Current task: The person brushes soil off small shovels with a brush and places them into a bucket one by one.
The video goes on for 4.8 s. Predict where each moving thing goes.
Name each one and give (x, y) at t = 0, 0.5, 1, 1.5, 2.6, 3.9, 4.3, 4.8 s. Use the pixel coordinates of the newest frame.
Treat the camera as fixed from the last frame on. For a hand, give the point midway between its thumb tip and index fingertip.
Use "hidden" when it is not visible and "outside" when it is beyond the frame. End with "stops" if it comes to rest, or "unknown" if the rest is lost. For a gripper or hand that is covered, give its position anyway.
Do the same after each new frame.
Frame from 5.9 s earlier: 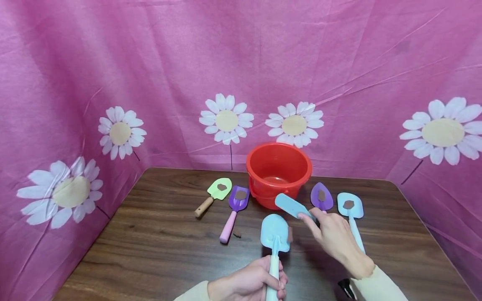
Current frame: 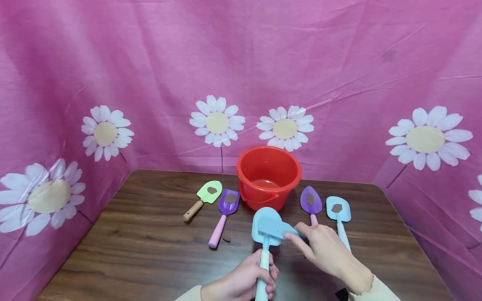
light blue shovel with pale handle: (266, 243) (261, 244) (264, 250) (261, 251) (256, 244) (259, 253) (262, 254) (254, 252)
light blue scrub brush: (281, 230) (277, 235) (284, 218) (262, 240) (273, 232) (262, 242) (277, 224) (266, 241)
left hand: (278, 277) (271, 273) (272, 282) (274, 281) (270, 274) (272, 280) (271, 288) (265, 277)
right hand: (300, 242) (295, 247) (298, 231) (282, 249) (292, 244) (281, 253) (291, 236) (284, 252)

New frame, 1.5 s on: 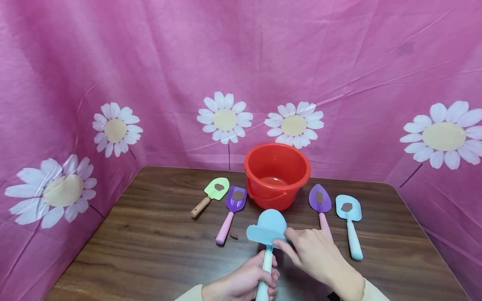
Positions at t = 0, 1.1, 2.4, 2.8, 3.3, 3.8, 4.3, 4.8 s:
light blue scrub brush: (270, 237) (281, 230) (270, 240) (285, 222) (273, 239) (284, 235) (296, 220) (295, 226)
left hand: (281, 279) (277, 273) (279, 279) (278, 286) (273, 275) (270, 276) (265, 285) (261, 273)
right hand: (290, 247) (301, 243) (289, 252) (299, 235) (292, 251) (298, 248) (311, 234) (310, 238)

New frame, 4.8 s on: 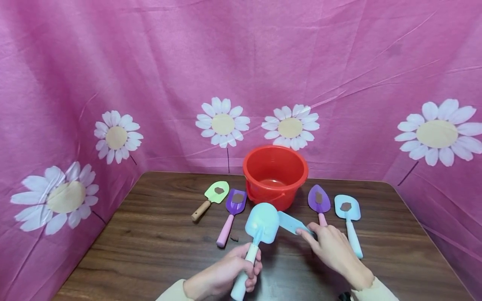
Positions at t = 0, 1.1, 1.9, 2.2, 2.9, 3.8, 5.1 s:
light blue shovel with pale handle: (257, 239) (258, 175) (276, 171) stops
light blue scrub brush: (294, 226) (295, 233) (293, 234) (293, 233) (294, 233) (295, 233) (276, 237)
purple square shovel with pink handle: (231, 216) (231, 216) (231, 216) (231, 216) (231, 216) (230, 214) (260, 248)
left hand: (261, 273) (260, 182) (247, 179) (236, 198) (233, 230) (234, 222) (268, 268)
right hand: (309, 238) (310, 246) (308, 245) (309, 245) (309, 245) (311, 247) (295, 250)

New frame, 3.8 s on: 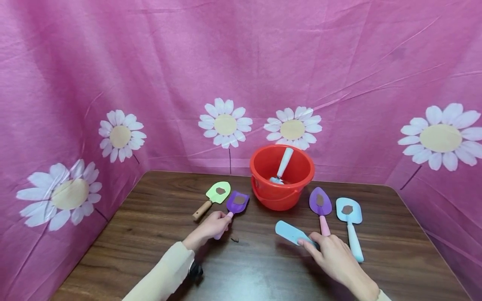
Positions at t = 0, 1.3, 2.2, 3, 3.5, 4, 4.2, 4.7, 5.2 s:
light blue scrub brush: (295, 235) (277, 238) (278, 236) (284, 221) (275, 238) (280, 225) (287, 218) (272, 238) (278, 226)
purple square shovel with pink handle: (231, 214) (260, 248) (264, 253) (261, 251) (261, 250) (261, 250) (264, 254) (259, 248) (259, 248)
left hand: (234, 222) (267, 269) (275, 274) (275, 274) (275, 273) (274, 273) (276, 275) (274, 271) (273, 272)
right hand: (312, 250) (295, 252) (294, 249) (296, 235) (293, 250) (297, 238) (301, 230) (292, 250) (295, 240)

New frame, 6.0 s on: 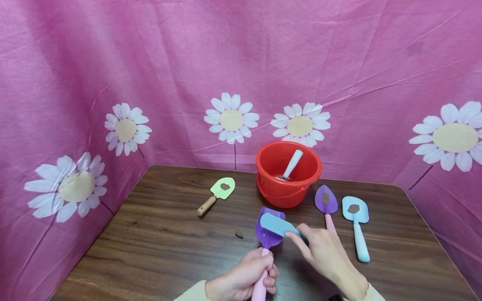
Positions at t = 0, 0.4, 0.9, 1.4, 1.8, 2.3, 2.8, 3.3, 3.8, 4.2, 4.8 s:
light blue scrub brush: (282, 227) (281, 234) (295, 216) (278, 240) (284, 229) (299, 214) (276, 243) (288, 223) (277, 244) (290, 224) (296, 221)
purple square shovel with pink handle: (266, 247) (266, 251) (267, 258) (264, 254) (265, 257) (265, 255) (262, 251) (265, 255) (264, 253) (266, 257) (263, 253)
left hand: (279, 269) (278, 272) (279, 280) (276, 276) (275, 282) (275, 278) (273, 271) (275, 279) (274, 276) (273, 282) (274, 275)
right hand: (300, 241) (299, 247) (311, 230) (296, 251) (301, 244) (312, 229) (293, 256) (304, 238) (294, 255) (306, 238) (312, 233)

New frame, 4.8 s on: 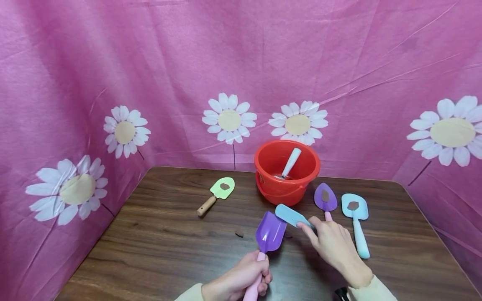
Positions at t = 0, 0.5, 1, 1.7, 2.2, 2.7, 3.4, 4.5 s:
light blue scrub brush: (294, 219) (302, 215) (306, 211) (283, 226) (274, 236) (290, 216) (277, 233) (277, 232)
purple square shovel with pink handle: (263, 252) (262, 248) (261, 242) (263, 247) (264, 246) (269, 253) (263, 243) (262, 240)
left hand: (274, 273) (272, 264) (270, 260) (275, 267) (277, 272) (274, 279) (274, 268) (273, 265)
right hand: (311, 231) (320, 229) (323, 226) (299, 239) (291, 249) (305, 229) (293, 247) (295, 244)

